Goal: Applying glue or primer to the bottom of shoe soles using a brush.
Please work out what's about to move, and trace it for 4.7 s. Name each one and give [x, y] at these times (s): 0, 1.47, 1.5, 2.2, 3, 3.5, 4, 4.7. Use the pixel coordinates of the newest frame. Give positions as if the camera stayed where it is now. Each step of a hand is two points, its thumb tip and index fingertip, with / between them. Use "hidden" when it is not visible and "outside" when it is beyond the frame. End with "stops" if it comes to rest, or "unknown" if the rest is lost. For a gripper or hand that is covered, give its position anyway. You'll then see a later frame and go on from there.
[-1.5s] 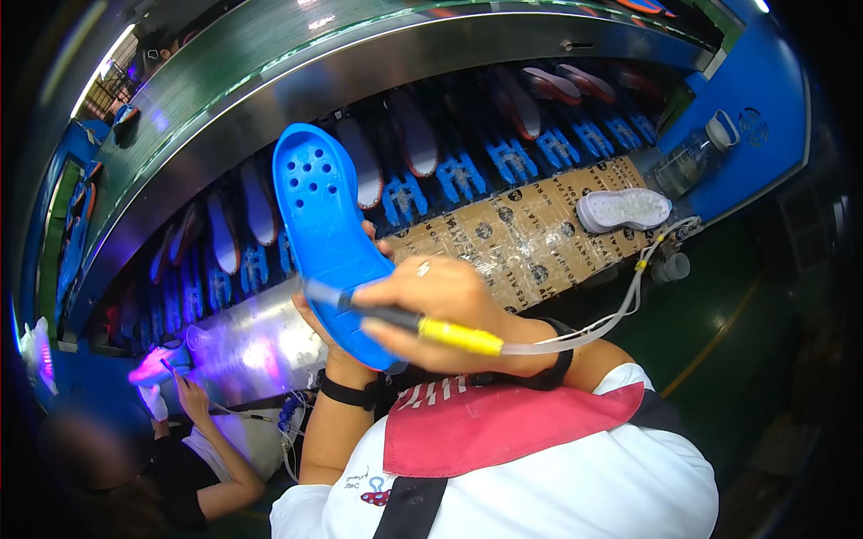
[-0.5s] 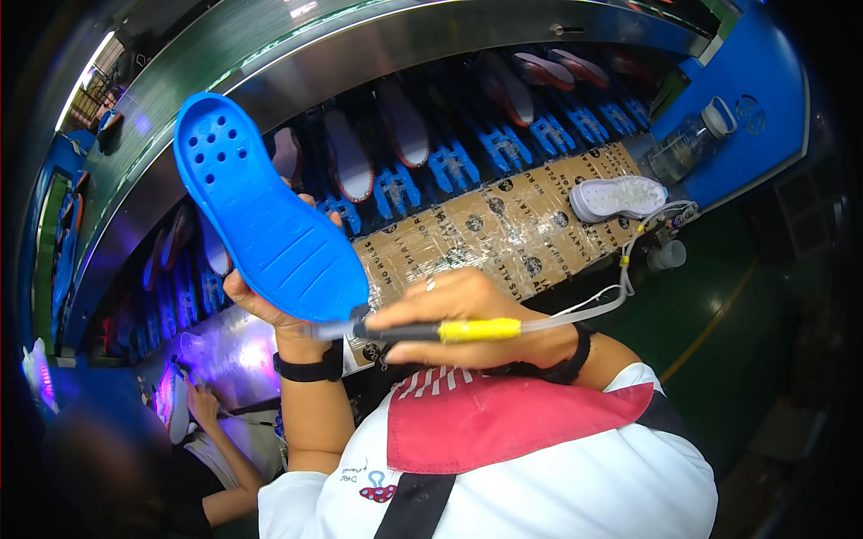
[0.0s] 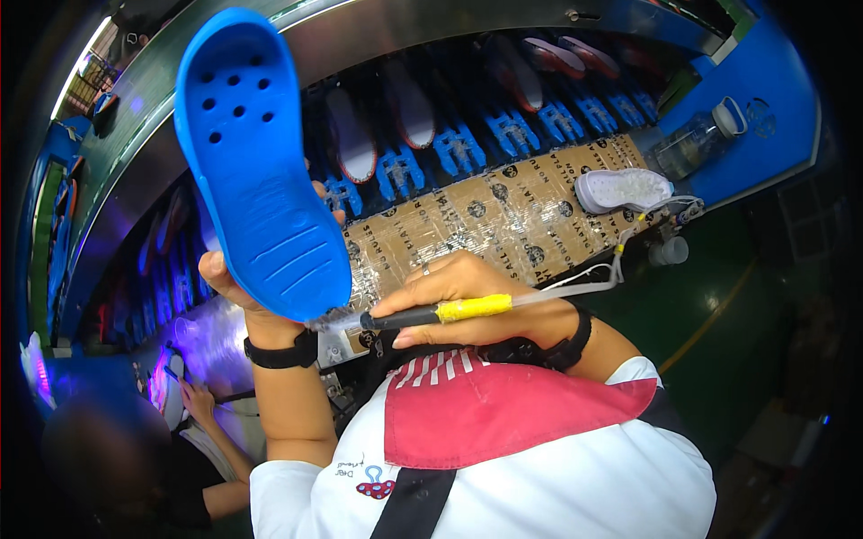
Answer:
yellow-handled glue brush: [415, 315] [434, 347] [431, 343] [500, 237] [620, 240] [593, 247] [543, 233] [445, 240]
blue and orange shoe sole: [256, 175] [372, 268] [371, 266] [365, 258] outside outside outside outside
left hand: [206, 261]/[273, 156] [323, 243]/[373, 236] [320, 242]/[370, 234] [321, 252]/[378, 250] outside/[204, 4] outside [158, 100]/[132, 93] [97, 380]/[77, 357]
right hand: [404, 340]/[383, 307] [424, 364]/[409, 350] [419, 360]/[407, 344] [463, 258]/[466, 226] [604, 251]/[606, 222] [580, 262]/[579, 231] [540, 247]/[530, 220] [444, 253]/[436, 225]

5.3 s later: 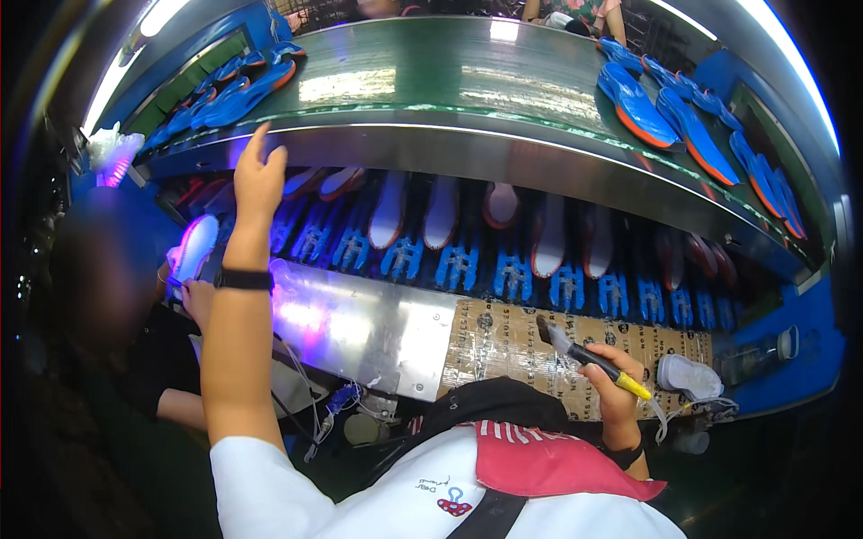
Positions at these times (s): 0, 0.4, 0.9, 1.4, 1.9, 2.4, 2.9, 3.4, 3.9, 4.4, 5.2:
yellow-handled glue brush: [593, 360] [611, 376] [602, 370] [601, 348] [626, 348] [587, 337] [581, 343] [531, 381] [527, 371] [517, 393] [504, 388]
blue and orange shoe sole: [249, 97] [249, 97] [257, 94] [384, 122] [423, 177] [512, 314] [502, 302] [493, 270] [460, 248] [448, 229] [518, 331]
left hand: [274, 150]/[261, 126] [224, 111]/[205, 115] [232, 100]/[237, 114] [289, 174]/[351, 142] [377, 217]/[450, 200] [493, 340]/[521, 331] [485, 337]/[511, 327] [468, 324]/[507, 313] [434, 294]/[493, 271] [409, 268]/[478, 262] [498, 309]/[489, 334]
right hand: [588, 369]/[590, 349] [605, 382]/[612, 365] [595, 374]/[601, 357] [594, 352]/[595, 336] [617, 354]/[621, 332] [573, 329]/[589, 312] [558, 342]/[575, 319] [522, 373]/[532, 353] [501, 388]/[508, 355] [497, 401]/[497, 370] [497, 405]/[492, 382]

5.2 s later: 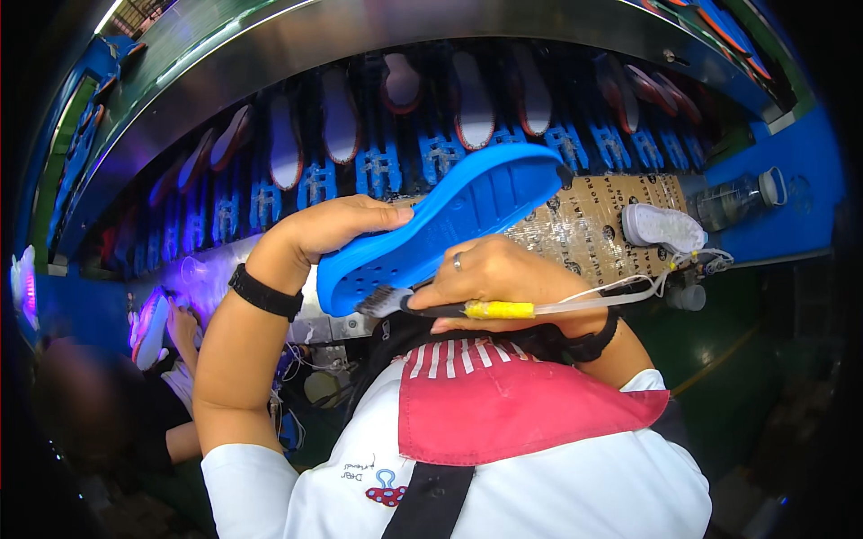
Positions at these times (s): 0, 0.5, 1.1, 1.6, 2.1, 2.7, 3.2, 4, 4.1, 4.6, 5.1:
yellow-handled glue brush: [445, 310] [468, 300] [515, 286] [505, 271] [443, 245] [416, 317] [464, 323] [464, 347] [464, 349] [479, 372] [465, 366]
blue and orange shoe sole: [442, 226] [416, 247] [344, 216] [375, 263] [379, 215] [367, 159] [322, 173] [257, 161] [254, 164] [411, 192] [445, 258]
left hand: [407, 209]/[413, 240] [390, 230]/[390, 257] [330, 237]/[363, 223] [334, 283]/[386, 262] [347, 271]/[379, 228] [323, 248]/[380, 181] [283, 254]/[350, 163] [220, 311]/[304, 171] [218, 309]/[305, 172] [297, 229]/[363, 196] [369, 224]/[417, 223]
right hand: [443, 335]/[426, 307] [459, 326]/[440, 299] [504, 307]/[491, 278] [497, 291]/[486, 260] [418, 234]/[428, 203] [404, 307]/[395, 272] [435, 359]/[419, 318] [450, 373]/[428, 341] [455, 380]/[432, 349] [468, 393]/[447, 374] [461, 383]/[444, 368]

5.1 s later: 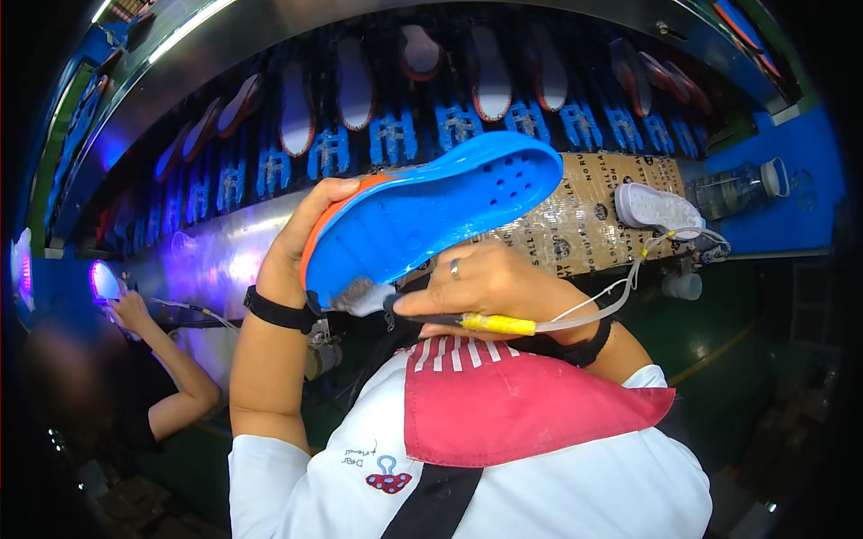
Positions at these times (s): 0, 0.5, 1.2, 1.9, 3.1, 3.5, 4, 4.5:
yellow-handled glue brush: [436, 318] [452, 304] [608, 234] [660, 259] [504, 167] [489, 171] [465, 177] [452, 196]
blue and orange shoe sole: [425, 216] [399, 221] [396, 139] outside stops
left hand: [350, 179]/[399, 182] [319, 197]/[370, 194] [287, 197]/[376, 151] outside [281, 209]/[273, 169] [297, 216]/[287, 174] [247, 298]/[221, 224] [104, 484]/[71, 443]
right hand: [431, 336]/[414, 319] [434, 327]/[419, 299] [581, 250]/[589, 214] [651, 267]/[654, 245] [505, 172]/[497, 154] [489, 173]/[483, 156] [469, 181]/[461, 164] [454, 194]/[449, 175]

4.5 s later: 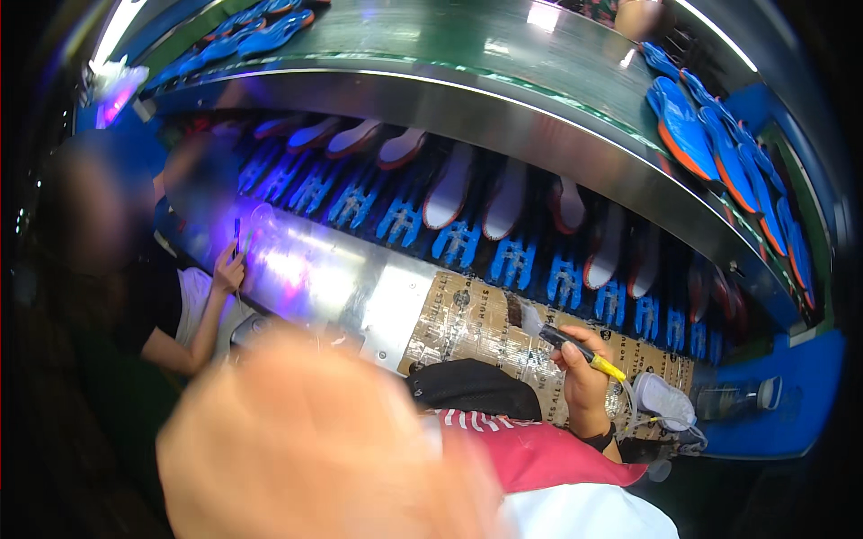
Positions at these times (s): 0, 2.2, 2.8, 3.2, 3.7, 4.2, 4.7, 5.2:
yellow-handled glue brush: [566, 344] [596, 352] [494, 348] [481, 361] [497, 343] [456, 375] [465, 338] [458, 354]
blue and orange shoe sole: [274, 34] [416, 197] [477, 285] [478, 263] [437, 234] [393, 205] [474, 227] [457, 292]
left hand: [460, 496]/[484, 454] [385, 204]/[446, 199] [452, 321]/[484, 315] [450, 311]/[480, 303] [421, 265]/[476, 265] [382, 228]/[445, 226] [422, 223]/[449, 236] [453, 271]/[459, 288]
right hand: [571, 344]/[570, 328] [587, 357]/[593, 337] [488, 336]/[497, 316] [473, 350]/[487, 328] [473, 349]/[484, 323] [439, 380]/[439, 349] [446, 355]/[447, 327] [444, 366]/[440, 341]

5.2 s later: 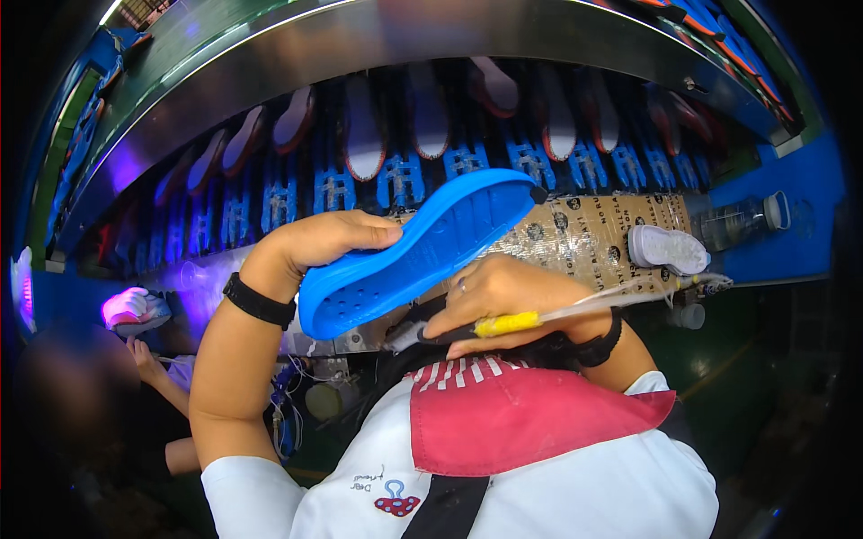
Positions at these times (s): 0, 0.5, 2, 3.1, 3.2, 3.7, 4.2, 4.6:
yellow-handled glue brush: [458, 331] [457, 313] [464, 264] [452, 363] [430, 405] [448, 394] [426, 383] [409, 401]
blue and orange shoe sole: [418, 253] [400, 265] [401, 227] [373, 215] [360, 214] [287, 218] [270, 197] [377, 220]
left hand: [400, 234]/[417, 245] [379, 251]/[393, 268] [336, 296]/[389, 245] [317, 311]/[378, 227] [310, 316]/[381, 230] [254, 330]/[305, 221] [224, 329]/[275, 211] [249, 280]/[309, 227]
right hand: [450, 352]/[430, 328] [453, 335]/[432, 312] [439, 254]/[452, 229] [425, 389]/[420, 361] [418, 406]/[409, 384] [422, 414]/[404, 381] [410, 405]/[392, 375] [408, 410]/[388, 394]

